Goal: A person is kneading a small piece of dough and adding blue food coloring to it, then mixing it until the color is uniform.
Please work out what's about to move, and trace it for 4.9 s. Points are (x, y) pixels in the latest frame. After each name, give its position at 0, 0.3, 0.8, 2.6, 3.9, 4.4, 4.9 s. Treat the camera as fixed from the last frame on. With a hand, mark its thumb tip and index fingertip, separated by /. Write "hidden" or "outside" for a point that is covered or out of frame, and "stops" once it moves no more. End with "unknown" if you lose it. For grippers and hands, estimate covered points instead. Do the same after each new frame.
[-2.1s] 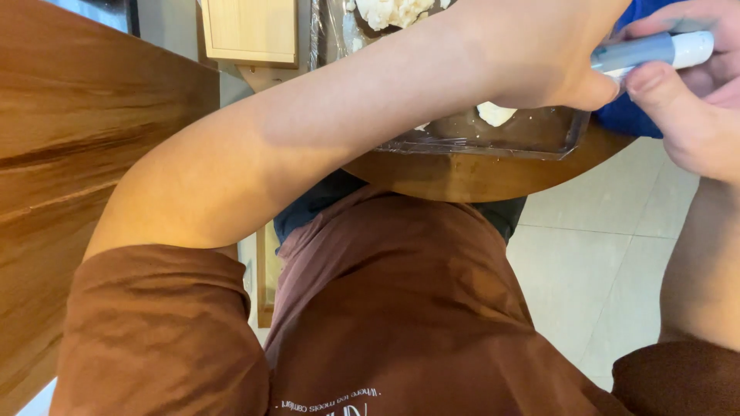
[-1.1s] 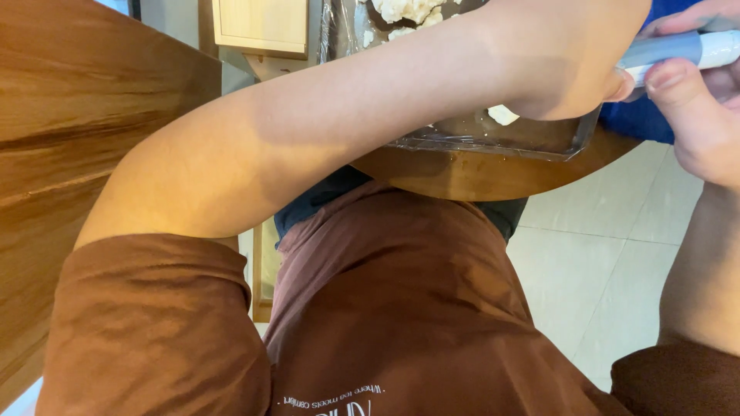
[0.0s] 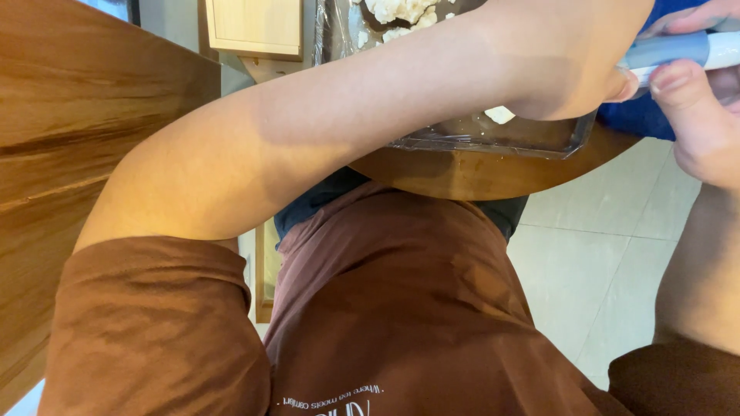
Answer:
blue food coloring bottle: (678, 53) (676, 53) (676, 54) outside hidden hidden hidden
right hand: (655, 66)/(669, 29) (653, 64)/(670, 26) (652, 62)/(671, 27) outside unknown

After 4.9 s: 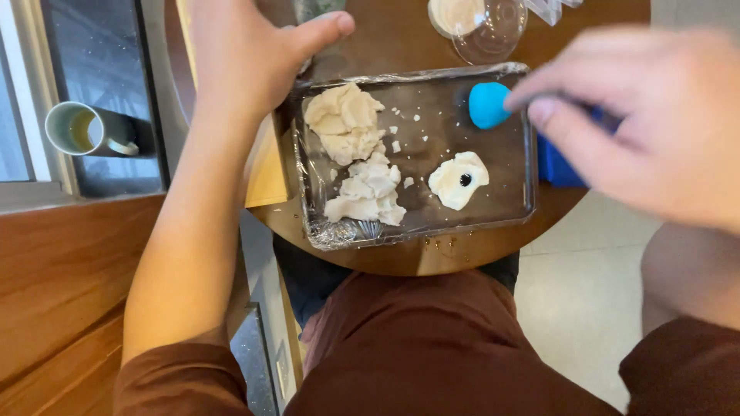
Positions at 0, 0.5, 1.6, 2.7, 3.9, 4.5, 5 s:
small piece of dough with blue coloring: (459, 180) (464, 183) (465, 173) (495, 182) (484, 183) (474, 163) (488, 168)
right hand: (537, 95)/(508, 88) (487, 186)/(486, 168) (537, 213)/(510, 179) (514, 191)/(514, 170) (496, 189)/(503, 172) (515, 213)/(502, 178) (509, 184)/(507, 163)

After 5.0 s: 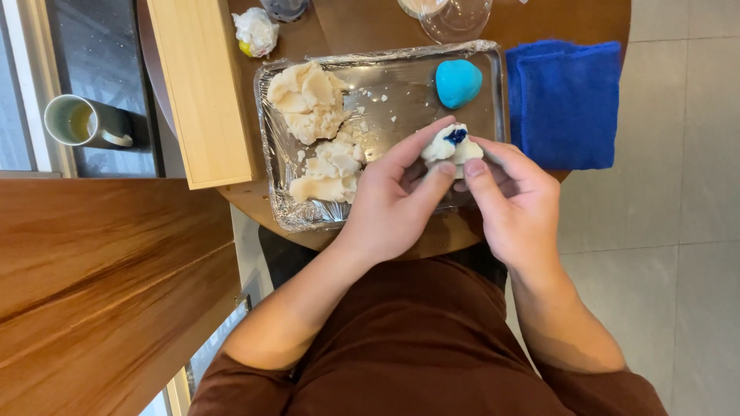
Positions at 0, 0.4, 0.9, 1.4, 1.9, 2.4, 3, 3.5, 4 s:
small piece of dough with blue coloring: (452, 147) (459, 162) (450, 154) (450, 152) (445, 147) (468, 129) (459, 143) (445, 142) (457, 150)
left hand: (451, 163)/(450, 122) (454, 167)/(449, 135) (455, 177)/(440, 116) (442, 166)/(459, 125) (453, 137)/(451, 113) (451, 153)/(443, 108) (451, 161)/(464, 110) (449, 141)/(456, 117) (461, 189)/(463, 121)
right hand: (468, 160)/(468, 140) (485, 163)/(466, 150) (470, 134)/(466, 135) (470, 154)/(478, 141) (497, 153)/(497, 123) (472, 134)/(480, 117) (475, 152)/(476, 119) (486, 164)/(470, 141) (462, 158)/(471, 124)

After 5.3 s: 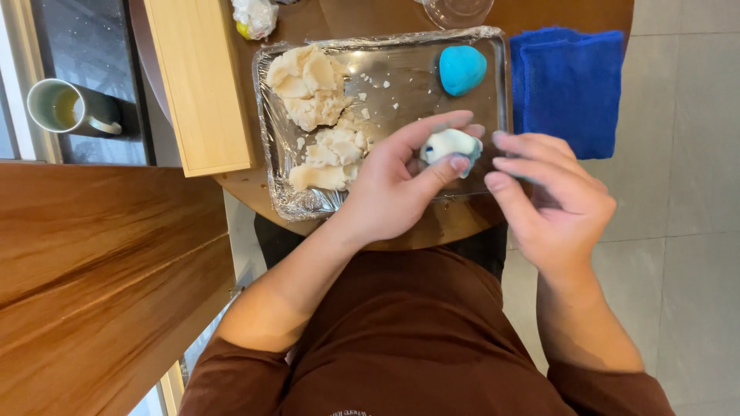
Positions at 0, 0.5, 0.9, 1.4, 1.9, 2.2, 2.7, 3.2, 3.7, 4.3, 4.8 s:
small piece of dough with blue coloring: (451, 149) (478, 143) (454, 142) (461, 135) (470, 138) (456, 139) (478, 133) (466, 155) (472, 135) (469, 138) (471, 146)
left hand: (470, 161)/(471, 113) (462, 161)/(463, 112) (446, 136)/(460, 116) (459, 149)/(465, 111) (448, 183)/(463, 94) (455, 144)/(462, 118) (467, 171)/(466, 103) (437, 165)/(483, 149) (464, 159)/(463, 105) (455, 166)/(467, 113) (460, 154)/(458, 119)
right hand: (483, 174)/(494, 159) (480, 146)/(487, 130) (485, 167)/(488, 132) (476, 145)/(467, 132) (470, 149)/(476, 122) (484, 167)/(502, 113) (470, 144)/(478, 131) (500, 148)/(484, 128) (474, 142)/(486, 113) (479, 144)/(483, 113) (488, 148)/(493, 125)

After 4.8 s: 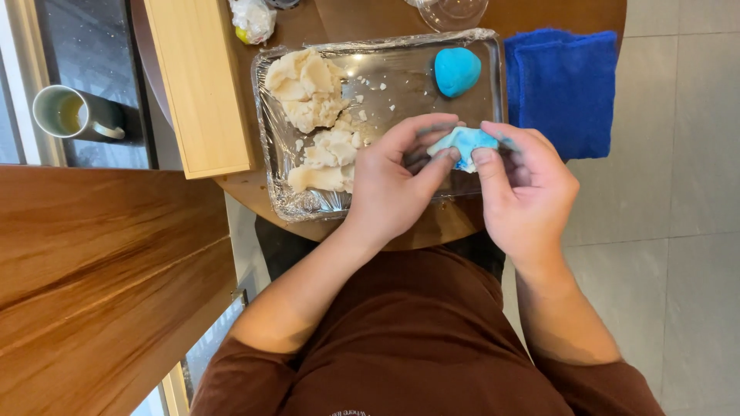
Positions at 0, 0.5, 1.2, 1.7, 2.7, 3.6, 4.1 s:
small piece of dough with blue coloring: (465, 147) (454, 155) (451, 147) (472, 148) (455, 154) (482, 165) (459, 158)
left hand: (455, 154)/(452, 120) (461, 159)/(456, 135) (455, 138)/(451, 110) (462, 167)/(464, 122) (453, 152)/(462, 125) (464, 172)/(482, 132) (452, 177)/(451, 115)
right hand: (482, 148)/(486, 126) (498, 164)/(485, 132) (486, 171)/(525, 119) (483, 155)/(476, 131) (485, 185)/(475, 140) (513, 157)/(487, 121) (473, 162)/(478, 125)

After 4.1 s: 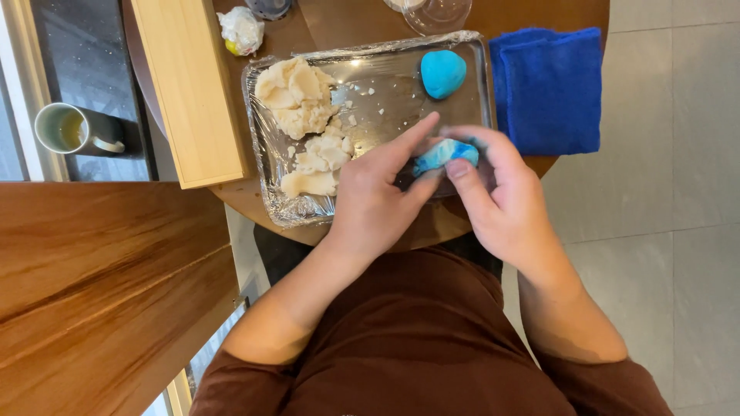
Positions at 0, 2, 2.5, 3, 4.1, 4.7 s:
small piece of dough with blue coloring: (446, 156) (397, 180) (395, 184) (399, 186) (411, 162) (414, 165)
yellow food coloring bottle: hidden hidden hidden outside (479, 210) (486, 204)
left hand: (440, 175)/(436, 114) (395, 173)/(396, 154) (389, 178)/(396, 157) (397, 181)/(401, 163) (406, 180)/(399, 138) (409, 181)/(404, 142)

